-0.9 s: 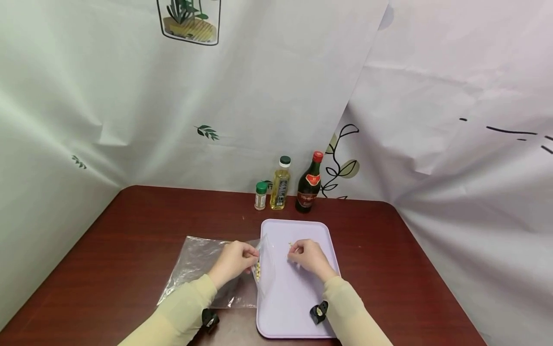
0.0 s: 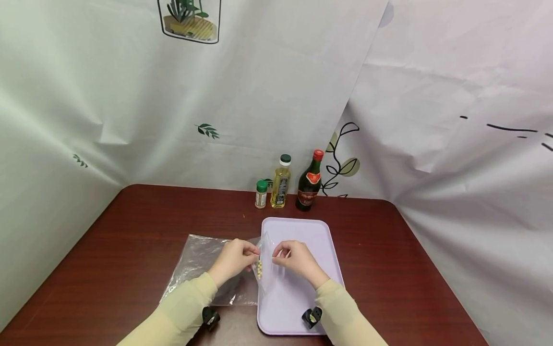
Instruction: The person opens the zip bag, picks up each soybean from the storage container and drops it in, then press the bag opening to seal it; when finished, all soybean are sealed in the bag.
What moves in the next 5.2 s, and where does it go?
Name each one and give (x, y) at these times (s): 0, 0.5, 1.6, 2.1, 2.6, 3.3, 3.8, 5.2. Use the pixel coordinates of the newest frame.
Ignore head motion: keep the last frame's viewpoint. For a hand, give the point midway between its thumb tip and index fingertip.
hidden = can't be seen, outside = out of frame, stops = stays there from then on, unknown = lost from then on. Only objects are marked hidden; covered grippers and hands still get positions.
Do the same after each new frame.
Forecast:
small yellow soybean: hidden hidden hidden hidden (293, 252) (293, 253) (294, 253) (271, 263)
right hand: (270, 262) (268, 263) (286, 256) (293, 254) (293, 255) (293, 255) (293, 255) (268, 267)

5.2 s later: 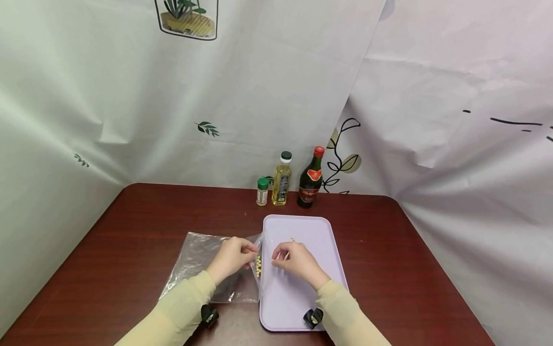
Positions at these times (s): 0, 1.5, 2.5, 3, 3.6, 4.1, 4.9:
small yellow soybean: hidden hidden (294, 250) (295, 250) (289, 253) (277, 257) (274, 259)
right hand: (270, 264) (290, 254) (294, 253) (293, 254) (286, 257) (274, 260) (272, 262)

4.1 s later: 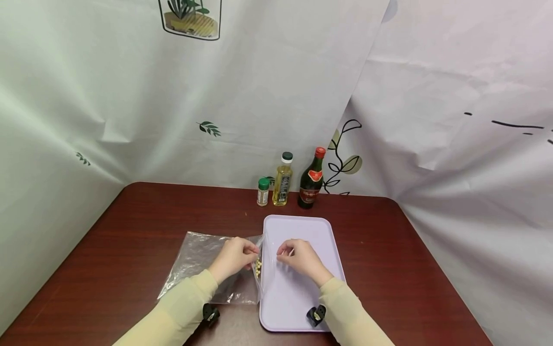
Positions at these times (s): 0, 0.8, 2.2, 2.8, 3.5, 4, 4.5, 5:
small yellow soybean: hidden hidden (295, 247) (295, 247) (295, 248) (298, 248) (295, 250) (280, 257)
right hand: (275, 260) (273, 262) (296, 253) (294, 251) (295, 251) (298, 252) (293, 252) (276, 261)

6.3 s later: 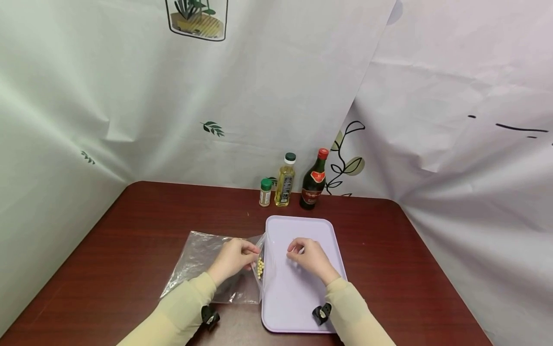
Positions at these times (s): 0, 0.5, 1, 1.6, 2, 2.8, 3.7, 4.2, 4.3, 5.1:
small yellow soybean: hidden hidden (296, 246) (296, 246) (296, 248) (295, 250) (280, 254) (271, 261) (270, 261) hidden
right hand: (285, 257) (294, 253) (298, 251) (295, 252) (296, 252) (293, 253) (278, 258) (268, 265) (266, 265) (284, 257)

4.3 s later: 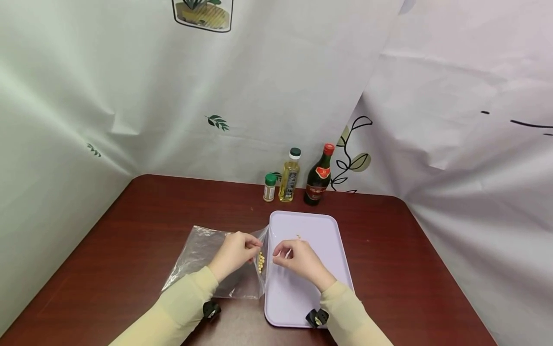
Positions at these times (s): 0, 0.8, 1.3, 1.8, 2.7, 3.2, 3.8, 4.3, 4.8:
small yellow soybean: hidden hidden (299, 239) (299, 239) (297, 243) (294, 247) (289, 252) (275, 258) (273, 261)
right hand: (270, 261) (288, 253) (297, 249) (299, 245) (295, 245) (293, 249) (287, 254) (271, 263) (269, 264)

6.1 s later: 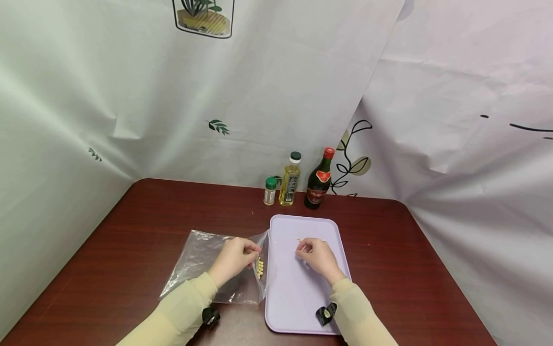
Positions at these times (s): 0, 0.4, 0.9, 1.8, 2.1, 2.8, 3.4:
small yellow soybean: (299, 240) (299, 240) (299, 240) (299, 243) (298, 244) (287, 249) (272, 258)
right hand: (294, 255) (298, 252) (300, 248) (297, 246) (296, 246) (285, 252) (269, 261)

